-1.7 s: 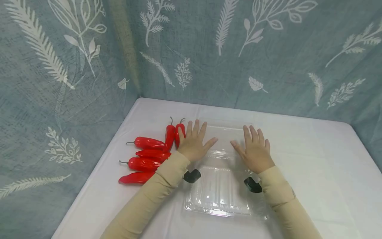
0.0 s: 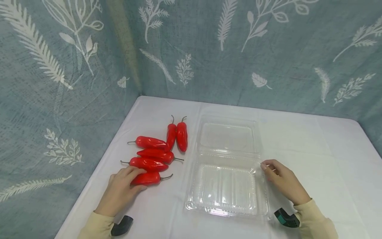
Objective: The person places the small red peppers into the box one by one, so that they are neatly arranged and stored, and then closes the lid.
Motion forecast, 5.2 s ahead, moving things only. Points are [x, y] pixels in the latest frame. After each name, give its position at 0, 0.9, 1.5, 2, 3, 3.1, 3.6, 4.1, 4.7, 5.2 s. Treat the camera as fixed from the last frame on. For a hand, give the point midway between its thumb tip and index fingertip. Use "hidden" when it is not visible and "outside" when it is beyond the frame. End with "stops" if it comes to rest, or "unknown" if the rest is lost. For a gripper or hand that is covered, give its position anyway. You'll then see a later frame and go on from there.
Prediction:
red pepper: [142, 179] [146, 171] [176, 162] [206, 157] [226, 168] [227, 169] [228, 170] [229, 171] [227, 173] [227, 173]
left hand: [141, 178] [143, 170] [174, 162] [201, 157] [220, 167] [221, 167] [220, 168] [220, 167] [220, 171] [221, 173]

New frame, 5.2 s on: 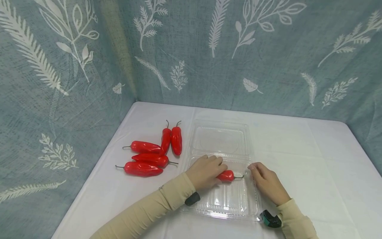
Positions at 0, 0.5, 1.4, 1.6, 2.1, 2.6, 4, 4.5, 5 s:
red pepper: [221, 175] [212, 173] stops
red pepper: [143, 169] [143, 169] [143, 169] [143, 169] [141, 170] [141, 173] [148, 168] [165, 165] [187, 166]
left hand: [215, 175] [215, 161] [141, 162] [139, 166] [140, 171] [139, 173] [146, 167] [163, 163] [185, 165]

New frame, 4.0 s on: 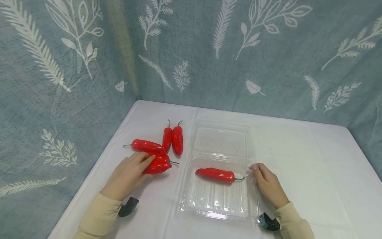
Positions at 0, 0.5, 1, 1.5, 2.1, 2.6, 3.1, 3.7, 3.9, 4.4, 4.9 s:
red pepper: [152, 167] [171, 163] [193, 164] [219, 171] [231, 185] [227, 189] [224, 192] [224, 192] [225, 191] stops
left hand: [147, 166] [165, 163] [187, 165] [211, 172] [224, 182] [219, 186] [217, 189] [217, 188] stops

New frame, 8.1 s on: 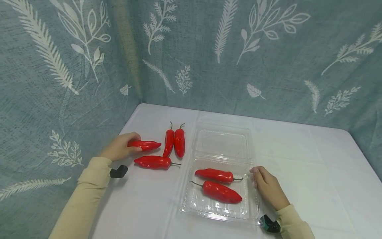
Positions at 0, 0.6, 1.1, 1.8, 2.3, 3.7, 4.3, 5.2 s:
red pepper: [144, 145] [149, 143] [169, 150] [202, 178] [216, 192] [225, 208] [224, 208] [221, 206]
left hand: [136, 146] [141, 143] [160, 149] [193, 175] [207, 188] [214, 203] [213, 201] [180, 157]

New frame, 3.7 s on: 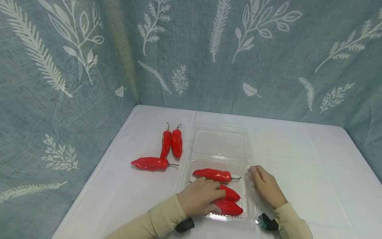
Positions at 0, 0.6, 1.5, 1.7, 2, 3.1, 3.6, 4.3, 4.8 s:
red pepper: [151, 163] [151, 163] [151, 163] [151, 163] [151, 163] [148, 164] [147, 166] [155, 164] [171, 160]
red pepper: [166, 144] [166, 144] [166, 144] [166, 144] [166, 144] [166, 144] [163, 144] [156, 145] [151, 145]
left hand: [213, 203] [213, 200] [178, 158] [164, 154] [153, 155] [144, 161] [143, 163] [149, 160] [166, 157]

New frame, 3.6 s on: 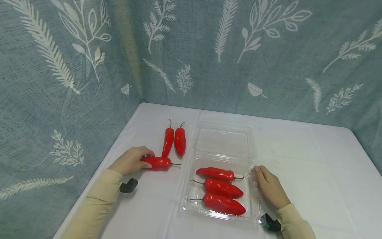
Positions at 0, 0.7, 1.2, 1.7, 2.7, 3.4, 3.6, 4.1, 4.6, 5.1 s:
red pepper: [154, 163] [161, 161] [178, 157] [200, 159] [220, 169] stops
red pepper: [168, 142] [162, 142] [158, 142] stops
left hand: [147, 161] [153, 158] [171, 155] [191, 156] [210, 165] [210, 166] [212, 165] [211, 165] [203, 156] [167, 136]

